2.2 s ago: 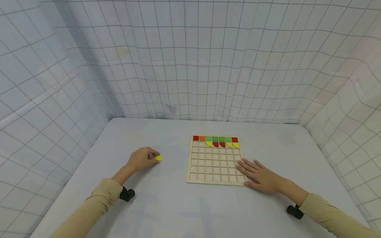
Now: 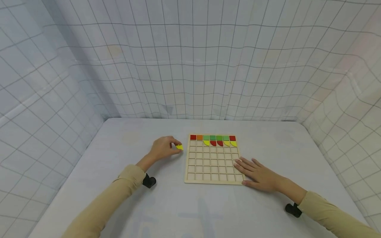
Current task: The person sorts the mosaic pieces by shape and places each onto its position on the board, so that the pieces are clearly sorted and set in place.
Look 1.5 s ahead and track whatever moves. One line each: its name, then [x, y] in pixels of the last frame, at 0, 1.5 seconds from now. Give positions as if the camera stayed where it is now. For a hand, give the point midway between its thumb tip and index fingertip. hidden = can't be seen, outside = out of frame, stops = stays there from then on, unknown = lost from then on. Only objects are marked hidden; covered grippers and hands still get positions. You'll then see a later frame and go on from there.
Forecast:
yellow quarter-circle mosaic piece: [180, 147] [200, 143]
left hand: [176, 148] [195, 143]

